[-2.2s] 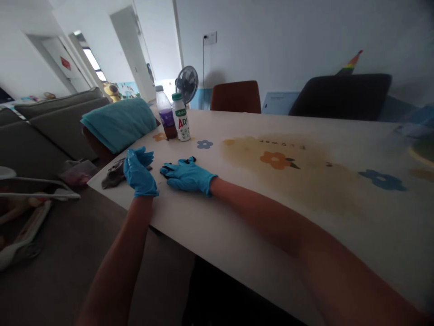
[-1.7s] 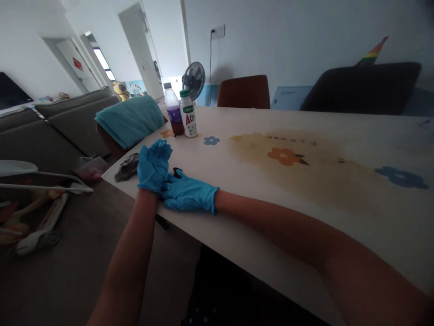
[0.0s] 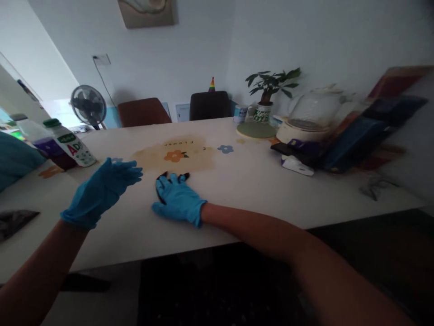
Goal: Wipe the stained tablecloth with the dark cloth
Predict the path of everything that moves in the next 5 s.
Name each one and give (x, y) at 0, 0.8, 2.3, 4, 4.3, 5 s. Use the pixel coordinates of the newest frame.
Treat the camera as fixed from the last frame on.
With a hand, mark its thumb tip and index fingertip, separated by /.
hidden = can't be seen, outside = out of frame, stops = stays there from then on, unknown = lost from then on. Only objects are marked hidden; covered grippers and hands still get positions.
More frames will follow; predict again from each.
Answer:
small black cloth: (171, 184) (172, 191) (163, 184) (140, 194) (124, 186) (201, 173)
left hand: (105, 160)/(121, 156) (182, 201)/(183, 184) (165, 166)/(163, 171) (148, 184)/(146, 178) (130, 172)/(127, 170) (211, 174)/(210, 161)
right hand: (150, 207)/(153, 185) (212, 173)/(201, 159) (228, 169)/(216, 162) (232, 167)/(223, 160) unknown

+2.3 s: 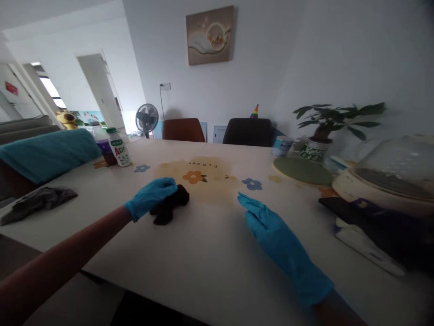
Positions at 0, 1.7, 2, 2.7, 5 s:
small black cloth: (170, 204) (148, 205) (140, 192) (215, 203) (206, 197)
left hand: (177, 186)/(175, 190) (158, 197)/(161, 190) (148, 182)/(148, 178) (225, 208)/(229, 192) (229, 200)/(230, 191)
right hand: (244, 211)/(232, 197) (251, 210)/(243, 197) unknown

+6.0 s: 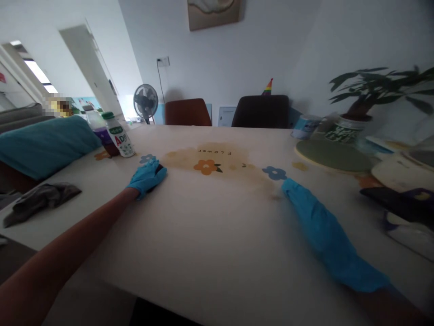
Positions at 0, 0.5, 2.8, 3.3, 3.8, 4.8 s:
small black cloth: (157, 170) (215, 187) (182, 175) (230, 180) (266, 188) (171, 165)
left hand: (162, 169)/(158, 160) (225, 194)/(224, 177) (187, 164)/(188, 163) (236, 174)/(236, 165) (275, 181)/(273, 179) (171, 154)/(170, 154)

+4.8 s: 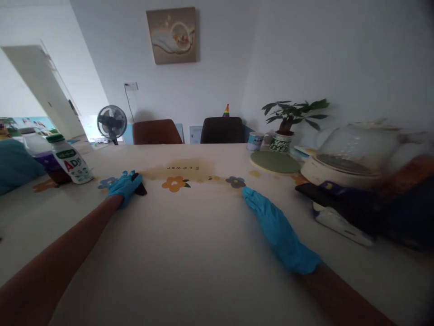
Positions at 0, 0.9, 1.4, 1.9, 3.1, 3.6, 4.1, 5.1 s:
small black cloth: (138, 186) (206, 188) (244, 201) (208, 196) hidden (111, 189) (138, 181) (191, 200)
left hand: (137, 174)/(137, 174) (211, 180)/(207, 172) (248, 185)/(248, 184) (210, 185)/(211, 184) unknown

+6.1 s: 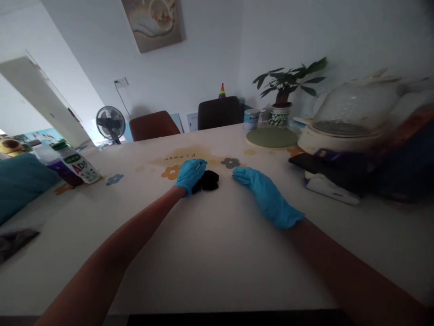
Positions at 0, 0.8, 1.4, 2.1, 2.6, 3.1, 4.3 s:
small black cloth: (195, 176) (192, 187) (192, 173) (201, 181) (168, 187) (230, 175) (173, 177)
right hand: (241, 177)/(232, 173) (242, 179)/(231, 176) (251, 178)/(240, 174) (190, 178)/(197, 169) (162, 196)/(157, 190) (224, 168)/(217, 165) (166, 177)/(168, 173)

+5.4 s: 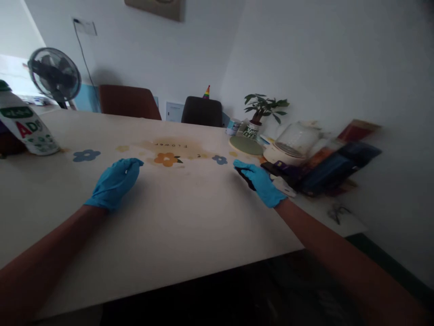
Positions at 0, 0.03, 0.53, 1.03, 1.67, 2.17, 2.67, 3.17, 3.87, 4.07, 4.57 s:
small black cloth: (247, 177) (247, 178) (208, 184) (202, 178) (196, 171) (191, 167) hidden hidden (218, 163) (217, 159) (167, 156)
left hand: (134, 165)/(141, 166) (134, 165)/(141, 166) (135, 166)/(142, 166) (130, 163)/(138, 166) (129, 164)/(137, 164) (128, 163)/(136, 163) (124, 161)/(131, 165) (123, 162)/(131, 162) (124, 163)/(130, 165) (125, 166)/(131, 168) (125, 165)/(132, 168)
right hand: (240, 170)/(233, 165) (241, 172)/(234, 167) (201, 180)/(195, 171) (137, 166)/(131, 162) (187, 172)/(184, 164) (183, 169)/(180, 165) (134, 165)/(130, 161) unknown

